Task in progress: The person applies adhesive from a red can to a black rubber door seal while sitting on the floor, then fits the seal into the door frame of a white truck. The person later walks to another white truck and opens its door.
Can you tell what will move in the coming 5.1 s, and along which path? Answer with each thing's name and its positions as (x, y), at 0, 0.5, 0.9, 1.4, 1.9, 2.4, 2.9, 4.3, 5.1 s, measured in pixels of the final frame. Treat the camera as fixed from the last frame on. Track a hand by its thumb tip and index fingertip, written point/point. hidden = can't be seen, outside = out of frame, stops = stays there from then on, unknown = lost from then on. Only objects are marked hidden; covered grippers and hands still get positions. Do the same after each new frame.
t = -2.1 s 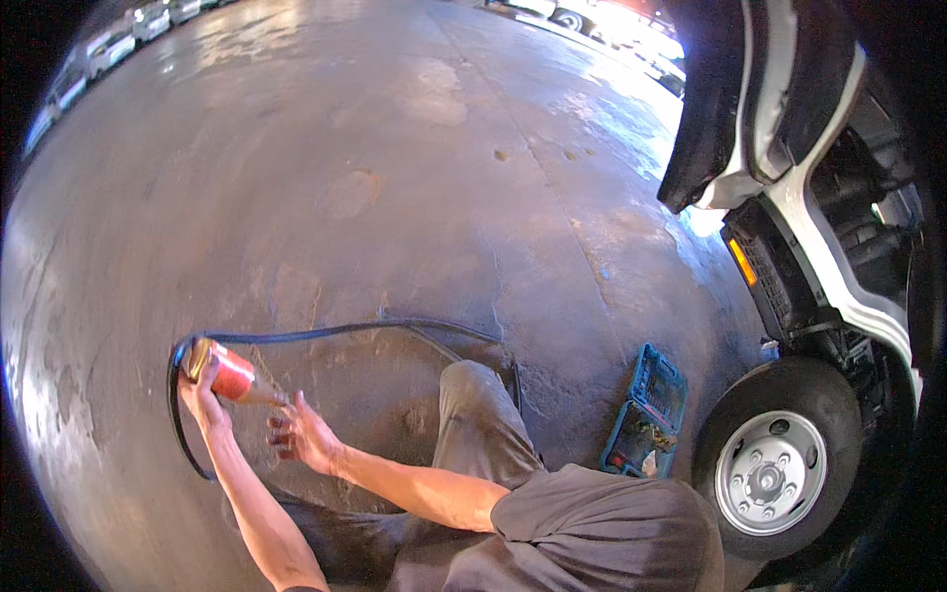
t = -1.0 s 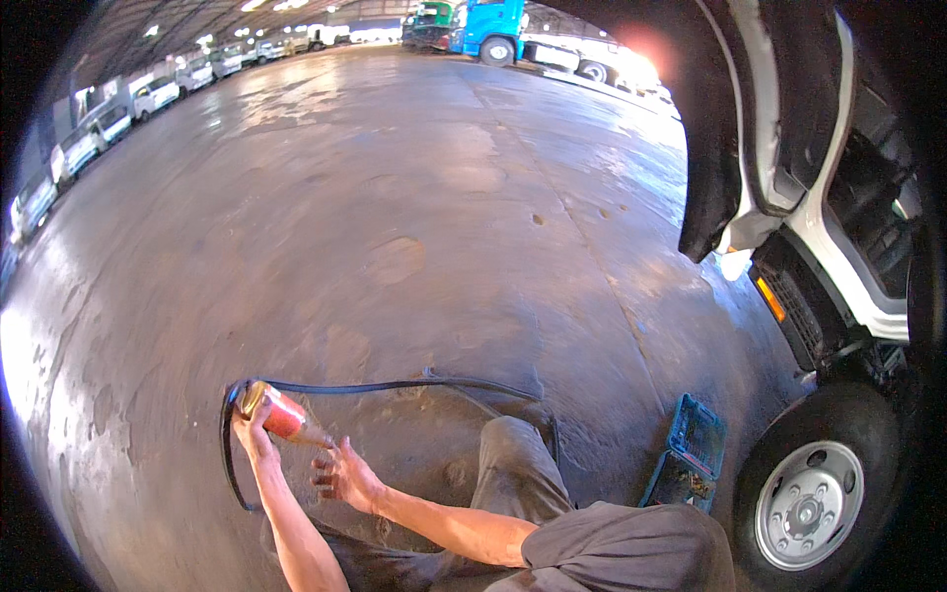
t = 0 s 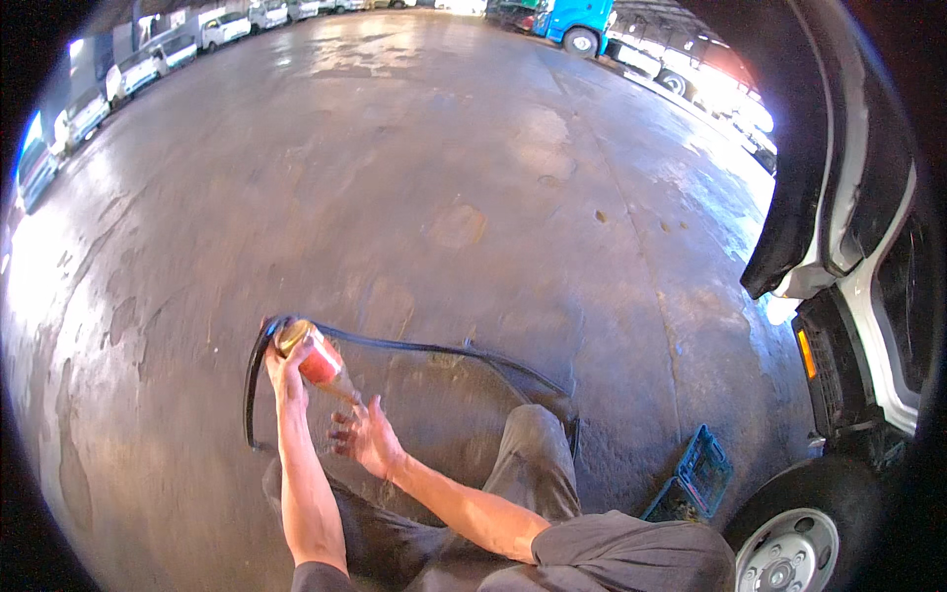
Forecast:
black rubber door seal: (373, 343) (360, 349) (353, 344) (349, 344) stops
left hand: (309, 340)/(280, 318) (305, 330)/(287, 314) (311, 336)/(285, 312) (308, 332)/(291, 314) (314, 331)/(298, 319) stops
right hand: (378, 396)/(343, 398) (387, 393)/(348, 398) (391, 392)/(350, 402) (392, 398)/(359, 403) (392, 397)/(356, 406) (392, 395)/(351, 405) (391, 393)/(352, 405) (395, 396)/(366, 410) (392, 388)/(365, 401)

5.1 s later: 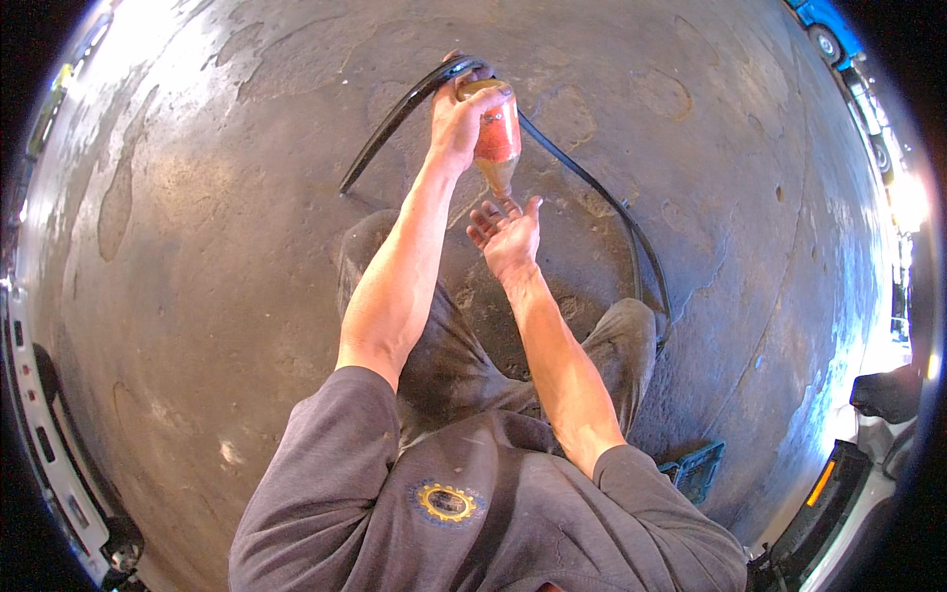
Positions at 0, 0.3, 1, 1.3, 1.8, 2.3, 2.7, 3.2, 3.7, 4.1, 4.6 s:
black rubber door seal: (531, 129) (532, 130) (533, 130) (533, 132) (533, 130) (533, 132) (532, 133) (535, 132) (534, 131) (531, 131) (508, 90)
left hand: (504, 91)/(488, 74) (503, 92)/(486, 71) (505, 94)/(487, 71) (504, 92)/(488, 75) (505, 94)/(486, 75) (505, 93)/(487, 75) (503, 91)/(486, 75) (502, 89)/(483, 70) (500, 89)/(483, 71) (495, 90)/(481, 72) (445, 106)/(457, 64)
right hand: (538, 200)/(499, 197) (538, 205)/(497, 202) (539, 193)/(493, 193) (541, 207)/(497, 204) (543, 203)/(499, 204) (545, 199)/(509, 197) (562, 213)/(524, 213) (546, 194)/(502, 189) (554, 197)/(513, 198) (555, 203)/(516, 202) (658, 166)/(641, 141)

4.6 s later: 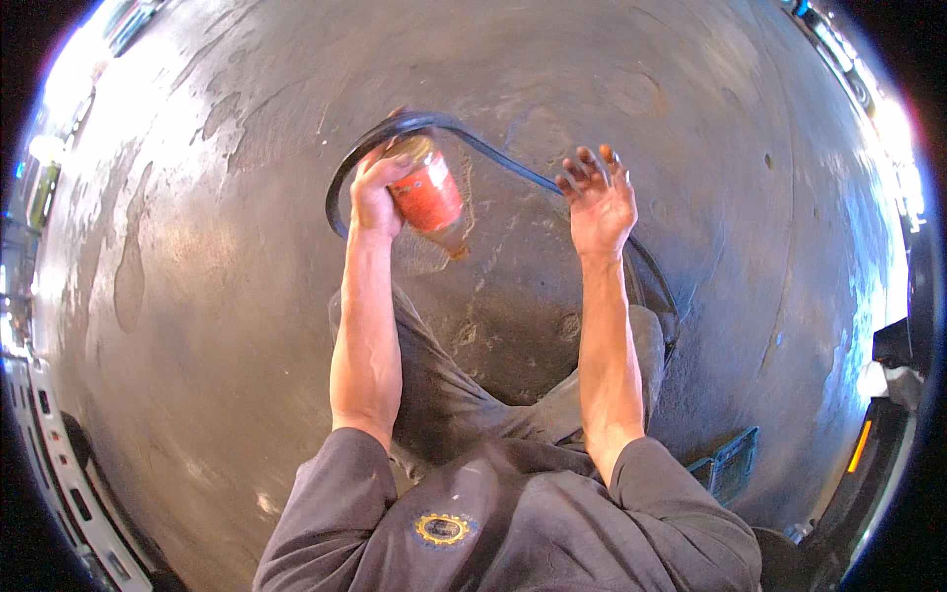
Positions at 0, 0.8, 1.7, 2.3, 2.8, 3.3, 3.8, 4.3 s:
adhesive bottle with red-orange label: (429, 195) (427, 199) (426, 197) (417, 190) (468, 231) (503, 277) stops
black rubber door seal: (459, 132) (441, 136) (442, 145) (425, 124) (445, 84) (478, 112) (468, 120) (464, 129)
left hand: (402, 161)/(409, 116) (382, 173)/(401, 134) (363, 176)/(386, 147) (373, 162)/(385, 122) (440, 201)/(460, 202) (488, 260)/(509, 266) (445, 189)/(445, 180) (433, 144)/(439, 124)
right hand: (623, 170)/(603, 149) (467, 183)/(462, 136) (462, 182)/(465, 145) (474, 158)/(483, 111) (508, 128)/(518, 74) (540, 149)/(553, 88) (544, 156)/(557, 100) (519, 163)/(534, 109)

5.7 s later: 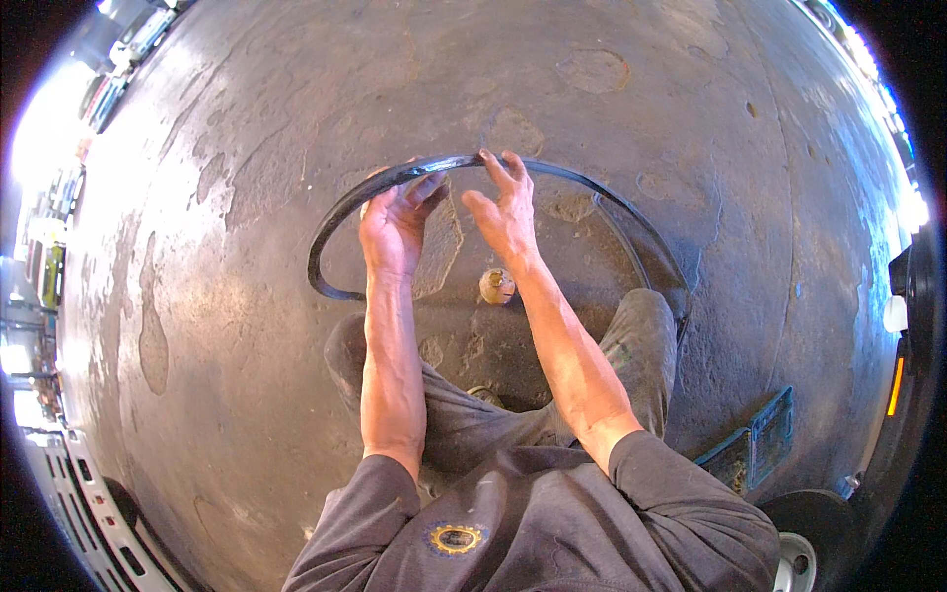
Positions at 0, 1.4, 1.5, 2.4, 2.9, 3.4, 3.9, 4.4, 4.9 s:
adhesive bottle with red-orange label: (497, 286) (497, 286) (497, 286) (497, 286) (497, 286) (506, 229) (516, 202) (528, 190) (504, 190)
black rubber door seal: (462, 160) (465, 162) (464, 163) (412, 153) (409, 143) (410, 147) (393, 129) (408, 107) (386, 135)
left hand: (390, 184)/(404, 166) (370, 181)/(397, 161) (369, 181)/(396, 162) (394, 162)/(387, 149) (369, 156)/(365, 145) (378, 152)/(377, 146) (389, 131)/(392, 128) (445, 111)/(442, 105) (401, 132)/(408, 122)
right hand: (456, 200)/(478, 152) (487, 187)/(494, 153) (494, 184)/(502, 156) (454, 185)/(441, 141) (500, 302)/(495, 260) (544, 226)/(537, 225) (533, 219)/(517, 221) (526, 202)/(513, 202) (519, 214)/(512, 209)

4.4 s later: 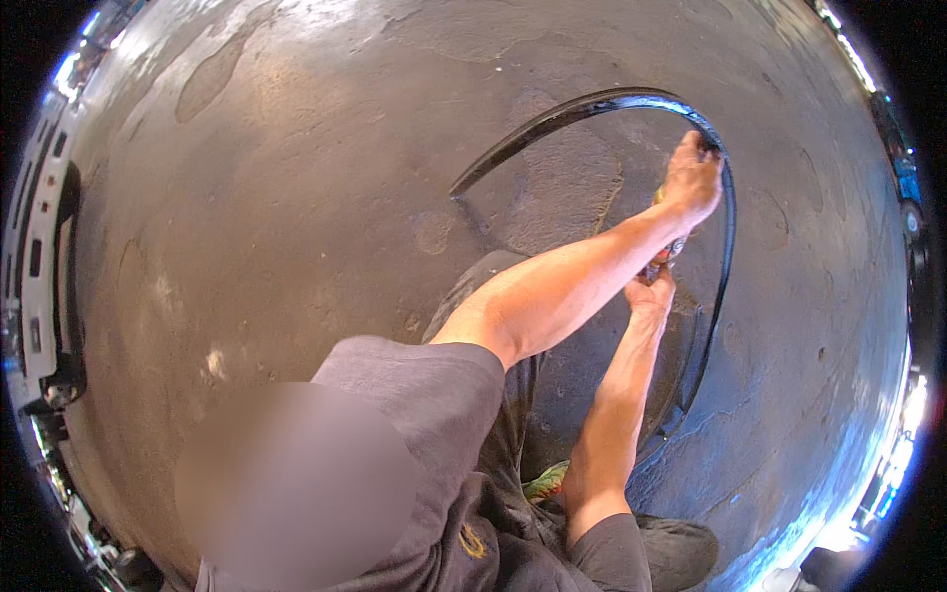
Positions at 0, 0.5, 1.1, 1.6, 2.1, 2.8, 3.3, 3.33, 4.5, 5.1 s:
adhesive bottle with red-orange label: (669, 249) (660, 233) (653, 218) (662, 213) (672, 218) (668, 211) stops
black rubber door seal: (690, 114) (676, 118) (716, 172) (711, 192) (734, 212) stops
left hand: (712, 150)/(711, 142) (690, 131)/(694, 128) (696, 136)/(694, 136) (680, 129)/(680, 126) (712, 144)/(704, 138) (707, 134)/(700, 129) (714, 136)/(705, 130) stops
right hand: (662, 256)/(653, 245) (655, 260)/(651, 251) (679, 274)/(666, 267) (691, 280)/(677, 273) (680, 273)/(664, 265) (676, 270)/(660, 261) (665, 264)/(652, 250) stops

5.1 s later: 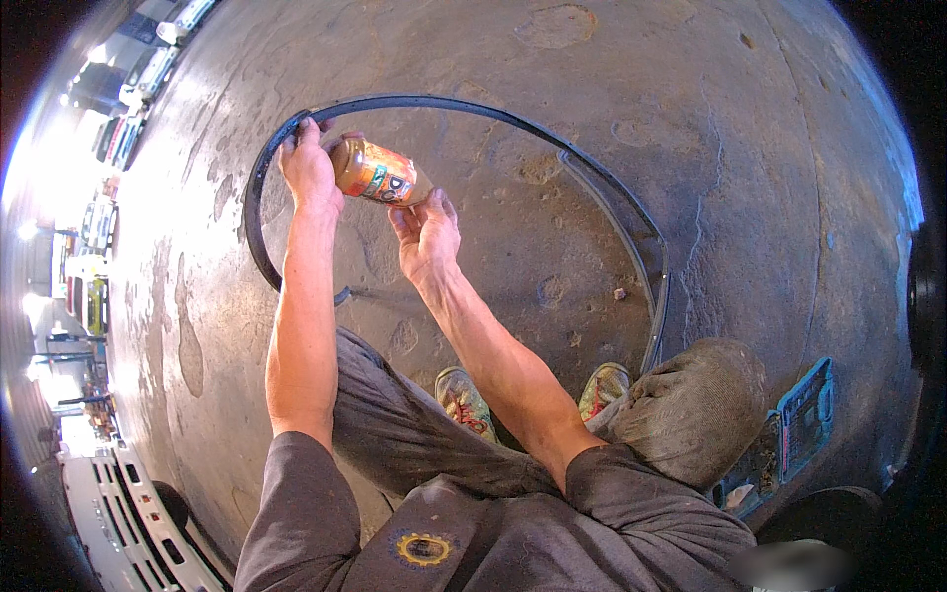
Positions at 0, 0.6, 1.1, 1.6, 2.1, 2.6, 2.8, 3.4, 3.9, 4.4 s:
adhesive bottle with red-orange label: (379, 172) (379, 173) (378, 172) (377, 173) (378, 173) (379, 172) (378, 173) (398, 179) (500, 205) (510, 215)
black rubber door seal: (411, 101) (412, 100) (414, 100) (416, 100) (416, 100) (415, 101) (417, 102) (410, 111) (397, 98) (358, 85)
left hand: (307, 119)/(315, 117) (307, 120)/(313, 118) (306, 119)/(315, 117) (306, 120)/(314, 117) (307, 119)/(315, 116) (308, 119)/(316, 116) (307, 123)/(315, 118) (297, 132)/(300, 129) (306, 119)/(307, 116) (279, 115)/(288, 103)
right hand: (439, 190)/(433, 191) (438, 192)/(432, 192) (439, 192)/(426, 190) (439, 192)/(427, 189) (438, 192)/(429, 190) (438, 193)/(426, 189) (437, 191)/(435, 191) (460, 181)/(479, 182) (512, 183)/(533, 163) (519, 199)/(535, 182)

